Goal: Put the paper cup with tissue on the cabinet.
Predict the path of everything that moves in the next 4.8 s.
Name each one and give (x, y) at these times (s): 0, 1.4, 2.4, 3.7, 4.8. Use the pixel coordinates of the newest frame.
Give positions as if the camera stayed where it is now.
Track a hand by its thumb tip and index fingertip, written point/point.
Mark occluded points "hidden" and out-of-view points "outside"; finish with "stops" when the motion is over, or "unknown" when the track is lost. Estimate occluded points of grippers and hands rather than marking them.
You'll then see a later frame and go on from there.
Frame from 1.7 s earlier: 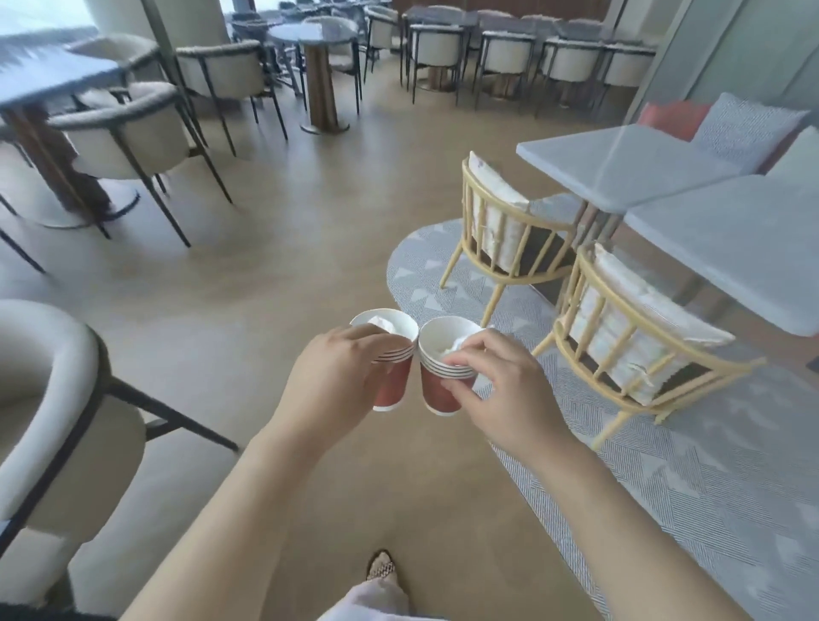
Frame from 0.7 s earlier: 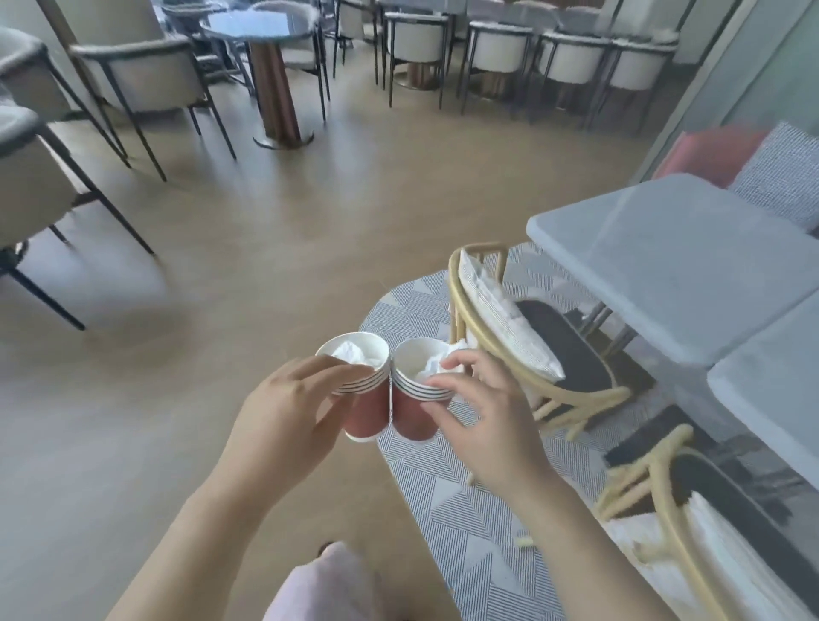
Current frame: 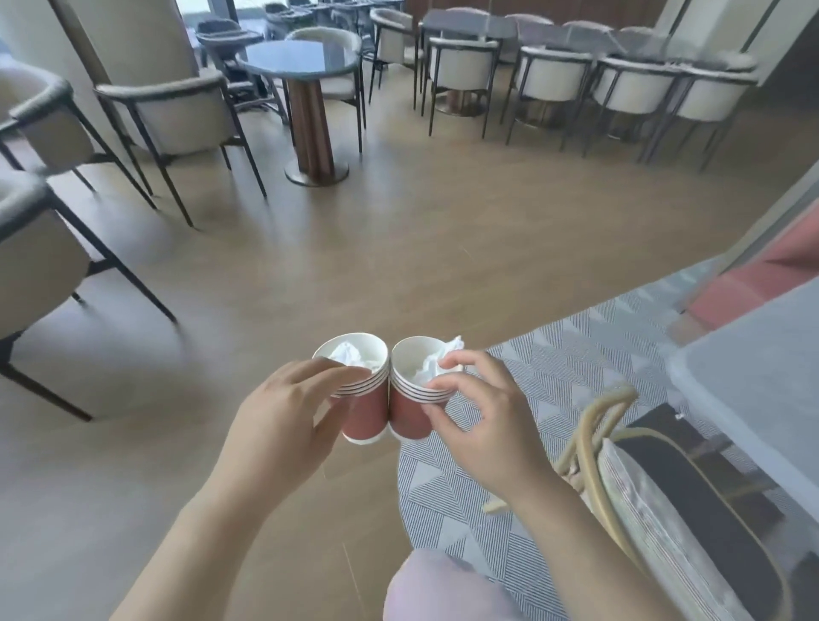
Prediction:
stack of red paper cups with tissue: (358, 383) (422, 56) (537, 33) (657, 31) (755, 34)
stack of red paper cups with tissue: (420, 384) (439, 68) (547, 41) (666, 39) (765, 36)
left hand: (338, 406)/(362, 379) (418, 61)/(426, 54) (533, 35)/(539, 32) (655, 31)/(659, 32) (753, 36)/(758, 33)
right hand: (430, 402)/(429, 388) (442, 75)/(442, 67) (547, 45)/(549, 40) (664, 42)/(667, 38) (763, 39)/(766, 35)

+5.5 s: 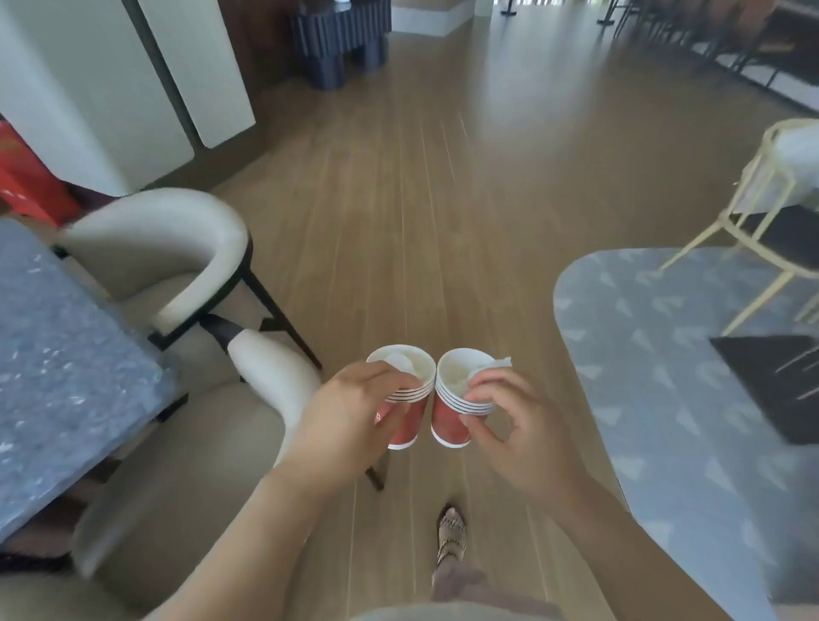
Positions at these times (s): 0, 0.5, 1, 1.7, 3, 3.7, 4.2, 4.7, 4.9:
stack of red paper cups with tissue: (402, 393) (404, 203) (377, 107) (375, 39) outside outside outside outside outside
stack of red paper cups with tissue: (461, 394) (438, 204) (403, 109) (393, 45) outside outside outside outside outside
left hand: (402, 406)/(416, 387) (403, 215)/(410, 200) (376, 115)/(381, 105) (375, 43)/(378, 36) outside outside outside outside outside
right hand: (466, 413)/(467, 402) (444, 214)/(443, 205) (406, 114)/(406, 108) (395, 49)/(393, 44) outside outside outside outside outside

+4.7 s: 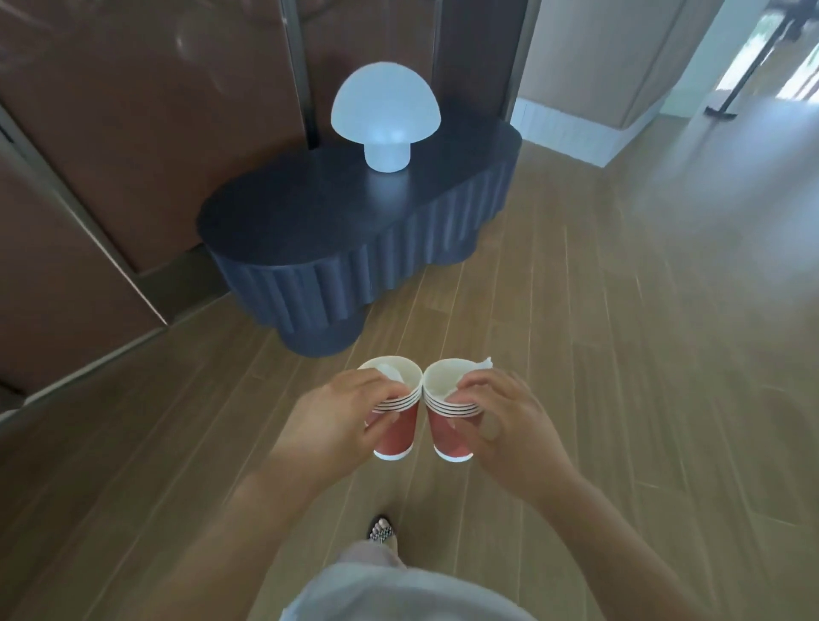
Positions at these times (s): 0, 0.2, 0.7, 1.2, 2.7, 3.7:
stack of red paper cups with tissue: (393, 405) (401, 291) (452, 172) (500, 112) (481, 91) (472, 101)
stack of red paper cups with tissue: (453, 406) (452, 300) (481, 183) (522, 123) (491, 91) (480, 100)
left hand: (390, 415)/(406, 392) (401, 301)/(413, 292) (452, 176)/(458, 171) (500, 118)/(505, 109) (484, 94)/(484, 91) (481, 102)/(473, 104)
right hand: (455, 418)/(454, 402) (453, 316)/(453, 302) (485, 191)/(483, 179) (527, 132)/(526, 120) (497, 97)/(499, 92) (484, 102)/(480, 103)

